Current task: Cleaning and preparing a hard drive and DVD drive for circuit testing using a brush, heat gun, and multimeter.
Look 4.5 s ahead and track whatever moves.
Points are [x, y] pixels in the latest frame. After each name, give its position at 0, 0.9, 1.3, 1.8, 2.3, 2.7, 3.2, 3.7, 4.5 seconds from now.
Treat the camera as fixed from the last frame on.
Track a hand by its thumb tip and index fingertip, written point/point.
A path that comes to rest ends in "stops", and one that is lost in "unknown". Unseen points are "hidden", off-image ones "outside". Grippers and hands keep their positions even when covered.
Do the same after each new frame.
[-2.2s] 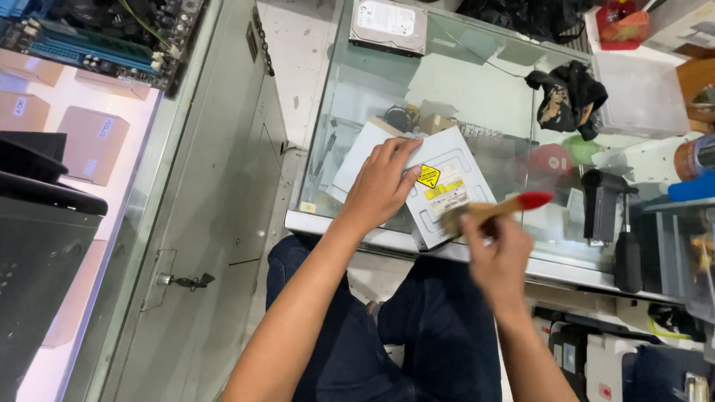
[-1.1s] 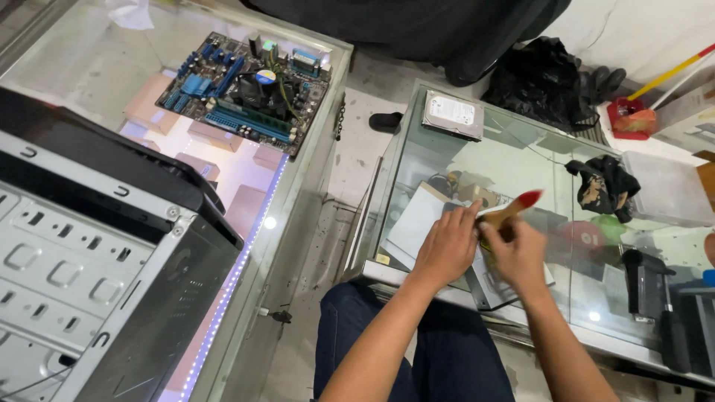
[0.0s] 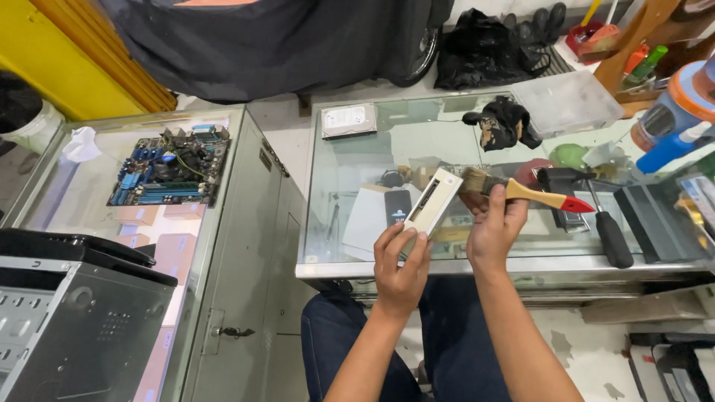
silver DVD drive with yellow label: [430, 208] [439, 216] [420, 214] [432, 212] [433, 223] [408, 217] [403, 220] [420, 215] [412, 215]
wooden paintbrush with red tip: [523, 192] [488, 148] [452, 179] [522, 222] [516, 206] [490, 180] [474, 171] [413, 238] [511, 220]
left hand: [428, 239]/[428, 233] [438, 239]/[442, 236] [430, 235]/[430, 230] [430, 250]/[406, 232] [419, 253]/[408, 222] [404, 244]/[383, 210] [396, 243]/[375, 221] [400, 251]/[381, 227] [394, 241]/[378, 246]
right hand: [500, 189]/[509, 176] [465, 167]/[486, 187] [434, 202]/[456, 209] [489, 225]/[492, 224] [481, 210]/[487, 214] [465, 187]/[469, 199] [453, 181]/[465, 194] [390, 247]/[403, 251] [486, 217]/[492, 225]

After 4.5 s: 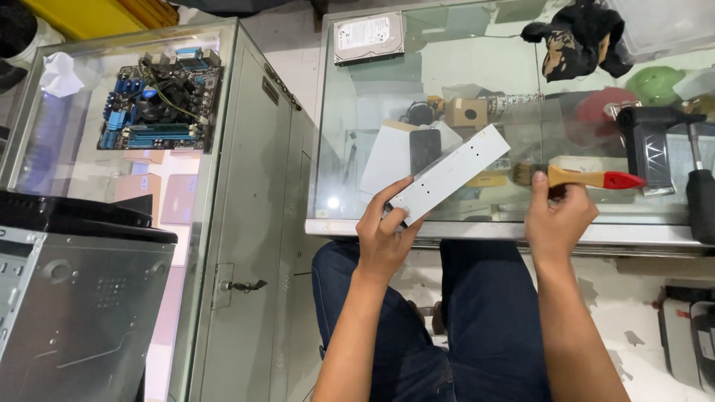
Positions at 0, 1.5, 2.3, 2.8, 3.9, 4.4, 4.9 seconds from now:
silver DVD drive with yellow label: [449, 175] [453, 183] [459, 202] [421, 162] [419, 167] [443, 160] [443, 160]
wooden paintbrush with red tip: [575, 179] [565, 190] [595, 177] [575, 146] [582, 136] [581, 152] [581, 152]
left hand: [424, 206]/[403, 215] [410, 214]/[408, 217] [453, 251]/[457, 252] [417, 203]/[380, 191] [421, 196]/[389, 171] unknown
right hand: [542, 173]/[547, 182] [531, 177]/[537, 182] [554, 182]/[566, 191] [560, 171]/[571, 182] [581, 176]/[592, 156] [675, 272]/[685, 259] outside

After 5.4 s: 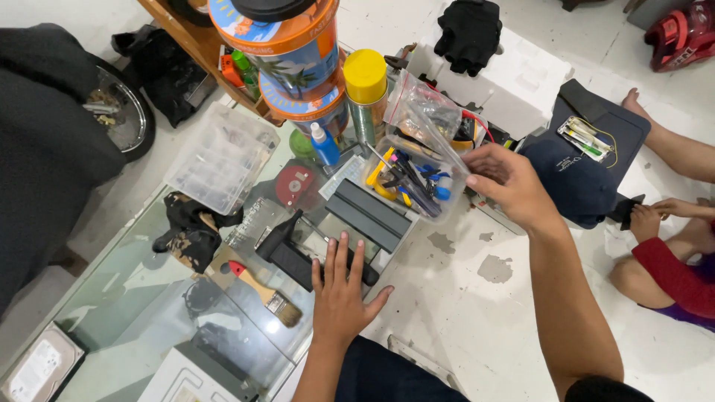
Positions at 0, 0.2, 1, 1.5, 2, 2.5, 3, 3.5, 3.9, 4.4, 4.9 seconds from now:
blue tweezers package: [433, 136] [462, 139] [406, 228] [316, 319] outside outside outside outside outside outside outside
metal tweezers: hidden hidden [389, 228] [307, 313] outside outside outside outside outside outside outside
left hand: [389, 287]/[361, 242] [387, 282]/[358, 240] [388, 277]/[358, 249] [321, 342]/[315, 289] outside outside outside outside outside outside outside/[240, 394]
right hand: [465, 180]/[462, 164] [478, 188]/[492, 161] [449, 261]/[485, 230] [363, 350]/[363, 320] outside outside outside outside outside outside outside

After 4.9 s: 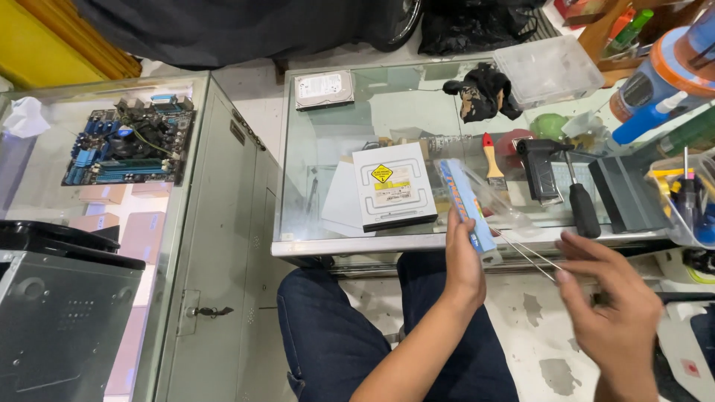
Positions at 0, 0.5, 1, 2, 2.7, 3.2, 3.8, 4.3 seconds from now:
silver DVD drive with yellow label: [393, 185] [393, 185] [393, 185] [393, 185] [393, 185] [393, 185] [407, 229] [408, 228]
blue tweezers package: [467, 208] [566, 200] [641, 166] [618, 176] stops
metal tweezers: [538, 260] [653, 319] [680, 329] [470, 269] [468, 250] [440, 225] [476, 290] [471, 278]
left hand: [470, 224]/[470, 194] [578, 215]/[570, 194] [630, 183]/[624, 153] [469, 278]/[464, 275] [384, 249]/[383, 207] [386, 235]/[368, 201] [412, 251]/[389, 231] [409, 249]/[389, 228]
right hand: [562, 270]/[559, 268] [705, 349]/[701, 351] outside [473, 273]/[471, 268] [456, 246]/[462, 246] [444, 207]/[446, 208] [469, 267]/[470, 265] [466, 257]/[467, 258]

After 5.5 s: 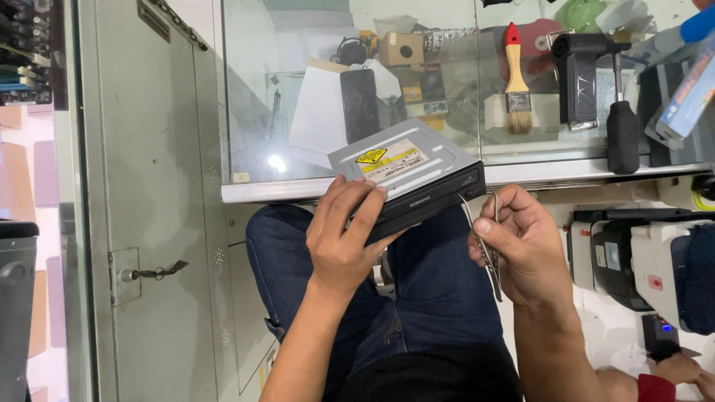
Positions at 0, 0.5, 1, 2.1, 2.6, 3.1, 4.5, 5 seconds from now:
silver DVD drive with yellow label: [407, 174] [407, 173] [408, 174] [403, 171] [401, 172] [403, 169] [378, 133] [370, 132]
metal tweezers: [486, 246] [490, 244] [491, 244] [494, 235] [492, 236] [517, 262] [675, 238] outside
left hand: [411, 210]/[385, 188] [410, 213]/[384, 188] [410, 214]/[385, 190] [413, 211]/[378, 194] [404, 206]/[373, 189] [405, 207]/[361, 178] [369, 195]/[370, 171] [363, 193]/[360, 168]
right hand: [477, 220]/[487, 216] [481, 219]/[487, 215] [481, 216]/[484, 215] [471, 205]/[493, 213] [469, 200]/[489, 210] [507, 245]/[511, 232] outside/[690, 213] outside

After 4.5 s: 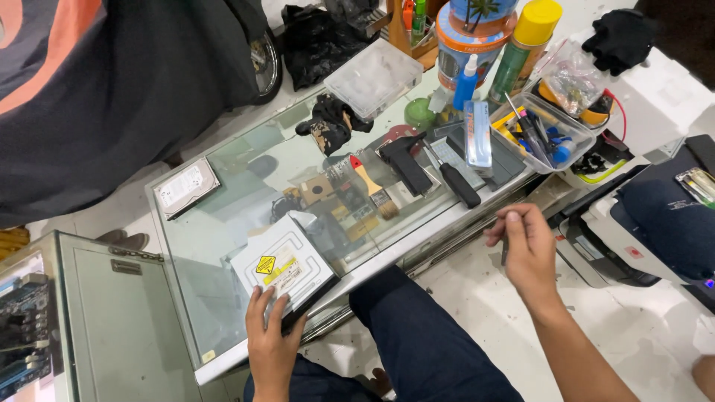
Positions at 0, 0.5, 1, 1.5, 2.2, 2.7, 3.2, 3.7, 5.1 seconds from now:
silver DVD drive with yellow label: [284, 268] [280, 269] [277, 269] [273, 274] [269, 267] [258, 277] outside [101, 344] outside
metal tweezers: [503, 237] [516, 138] [488, 132] hidden hidden hidden hidden hidden hidden
left hand: [301, 314]/[287, 298] [298, 315]/[281, 299] [298, 314]/[278, 298] [297, 316]/[235, 290] [287, 312]/[232, 288] [232, 338]/[207, 317] outside outside outside
right hand: [513, 213]/[499, 217] [521, 114]/[515, 119] [496, 97]/[495, 93] [380, 284]/[377, 258] [306, 281]/[319, 250] [313, 271]/[315, 247] unknown

